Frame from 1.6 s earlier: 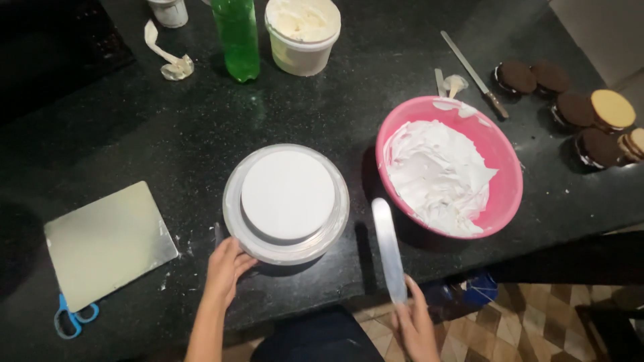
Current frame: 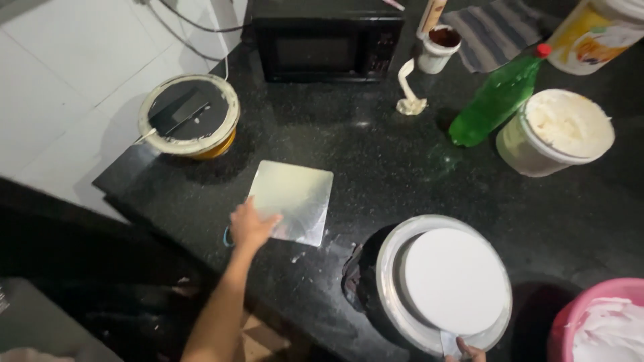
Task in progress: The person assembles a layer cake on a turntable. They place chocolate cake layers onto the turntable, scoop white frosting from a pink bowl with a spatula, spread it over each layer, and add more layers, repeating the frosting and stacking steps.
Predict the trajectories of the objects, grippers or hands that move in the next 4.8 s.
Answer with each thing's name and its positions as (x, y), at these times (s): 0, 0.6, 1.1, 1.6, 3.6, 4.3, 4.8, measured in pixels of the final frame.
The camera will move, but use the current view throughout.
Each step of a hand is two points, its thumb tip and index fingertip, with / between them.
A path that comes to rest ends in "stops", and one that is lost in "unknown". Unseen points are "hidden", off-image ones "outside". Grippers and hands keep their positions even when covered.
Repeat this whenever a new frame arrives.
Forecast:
long metal icing spatula: (450, 346) (449, 345) (448, 343) (447, 342) outside outside outside
square silver cake board: (290, 202) (289, 198) (307, 298) (362, 338) outside outside outside
smooth white frosted cake: (455, 281) (455, 281) (444, 275) (445, 281) outside outside outside
left hand: (283, 219)/(258, 200) (270, 199)/(252, 192) (259, 298)/(266, 295) (315, 326)/(329, 321) outside outside outside

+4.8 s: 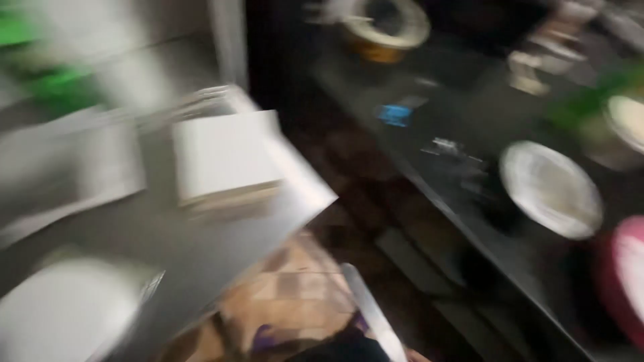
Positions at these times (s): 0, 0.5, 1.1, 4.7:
long metal icing spatula: (431, 313) (610, 281) (570, 237) (548, 283)
crumpled gray cloth: (478, 177) (478, 177) (478, 177) (516, 198)
round cake turntable: (550, 189) (550, 189) (550, 189) (565, 197)

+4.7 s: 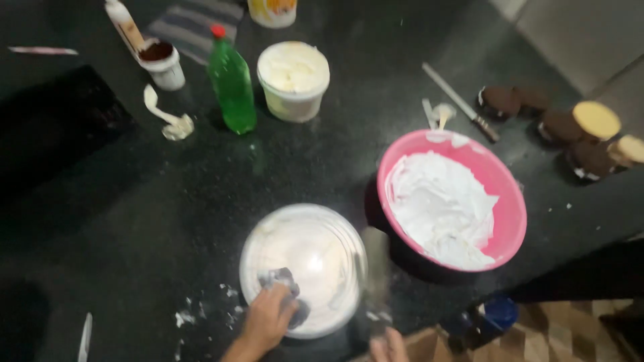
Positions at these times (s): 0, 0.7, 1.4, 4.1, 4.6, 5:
long metal icing spatula: (377, 292) (378, 265) (364, 227) (579, 189) (585, 235) (501, 249)
crumpled gray cloth: (283, 294) (247, 223) (298, 232) hidden hidden hidden
round cake turntable: (304, 268) (304, 267) (304, 270) hidden hidden (321, 243)
round chocolate layer cake: (591, 160) (591, 160) hidden (609, 153) (609, 190) (506, 205)
pink bowl of white frosting: (452, 200) (452, 200) (452, 200) (452, 200) (452, 200) (485, 164)
left hand: (285, 303)/(284, 291) (247, 215)/(238, 208) (325, 242)/(315, 208) unknown
right hand: (361, 338)/(370, 321) (384, 308)/(388, 293) (366, 252)/(358, 260) (572, 194)/(568, 196) (580, 249)/(573, 246) unknown

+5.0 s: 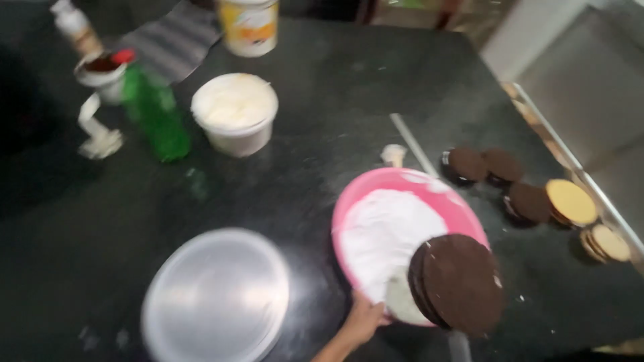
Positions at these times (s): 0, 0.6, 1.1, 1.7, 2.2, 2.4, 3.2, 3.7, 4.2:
long metal icing spatula: (418, 343) (270, 342) outside (325, 324) stops
round cake turntable: (215, 300) (235, 298) (221, 309) (221, 309) (215, 301) (211, 301) (208, 300) (204, 296) (199, 302)
round chocolate layer cake: (413, 295) (238, 288) (223, 304) (221, 303) (215, 300) (216, 298) (218, 298) (218, 292) (216, 297)
pink bowl of white frosting: (408, 244) (424, 251) stops
left hand: (382, 304)/(369, 283) outside/(218, 353) (203, 346)/(211, 320) (181, 293)/(186, 271) (172, 304)/(177, 273) (186, 296)/(192, 263) (176, 295)/(183, 268) (176, 293)/(182, 268) (171, 305)/(176, 277)

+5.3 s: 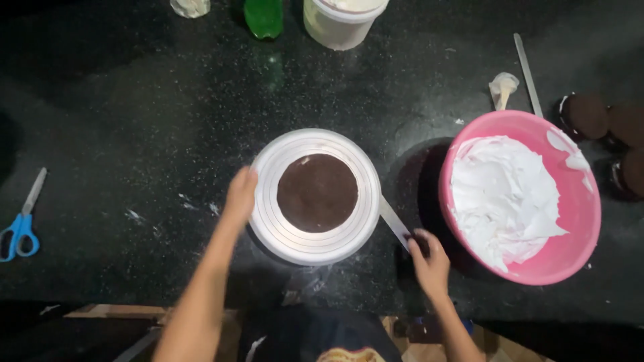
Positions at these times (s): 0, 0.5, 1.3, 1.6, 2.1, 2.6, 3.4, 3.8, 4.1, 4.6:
long metal icing spatula: (401, 231) (406, 238) (262, 314) (363, 307) (577, 274) (512, 279) (361, 224) (545, 251) (545, 297) (401, 212)
crumpled gray cloth: (307, 282) (305, 286) (194, 292) (205, 253) (243, 241) stops
round cake turntable: (313, 197) (313, 206) (313, 206) (313, 206) (325, 195) (353, 182) (328, 208) (332, 200) (351, 199) (332, 205)
left hand: (254, 179)/(264, 180) (318, 296)/(320, 271) (205, 278)/(194, 268) (215, 262)/(201, 250) (272, 248)/(256, 229) (286, 238)/(270, 220) (310, 252)/(293, 233) (297, 256)/(283, 245) (299, 255)/(282, 237) (313, 261)/(309, 249)
right hand: (414, 243)/(419, 231) (418, 273)/(421, 263) (297, 316)/(292, 322) (405, 338)/(397, 324) (602, 314)/(604, 297) (524, 290)/(515, 275) (403, 254)/(396, 232) (570, 286)/(569, 268) (565, 308)/(556, 298) (419, 265)/(419, 234)

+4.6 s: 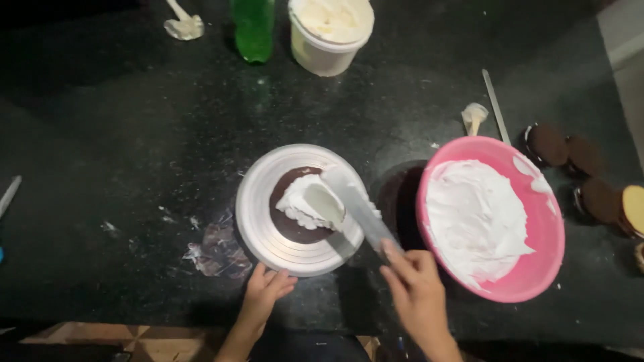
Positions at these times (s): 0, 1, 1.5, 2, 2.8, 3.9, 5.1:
long metal icing spatula: (370, 221) (348, 213) (343, 227) (351, 237) (357, 258) (358, 271) (355, 236)
round cake turntable: (302, 210) (285, 211) (285, 209) (288, 206) (292, 203) (304, 204) (348, 194)
left hand: (285, 271)/(282, 259) (269, 267)/(269, 260) (267, 265)/(266, 260) (275, 270)/(270, 260) (276, 269)/(274, 263) (239, 181)/(250, 184) (353, 288)/(356, 267)
right hand: (386, 273)/(387, 243) (355, 263)/(351, 240) (357, 271)/(351, 246) (368, 281)/(362, 254) (377, 293)/(372, 268) (371, 322)/(369, 282) (384, 268)/(365, 240)

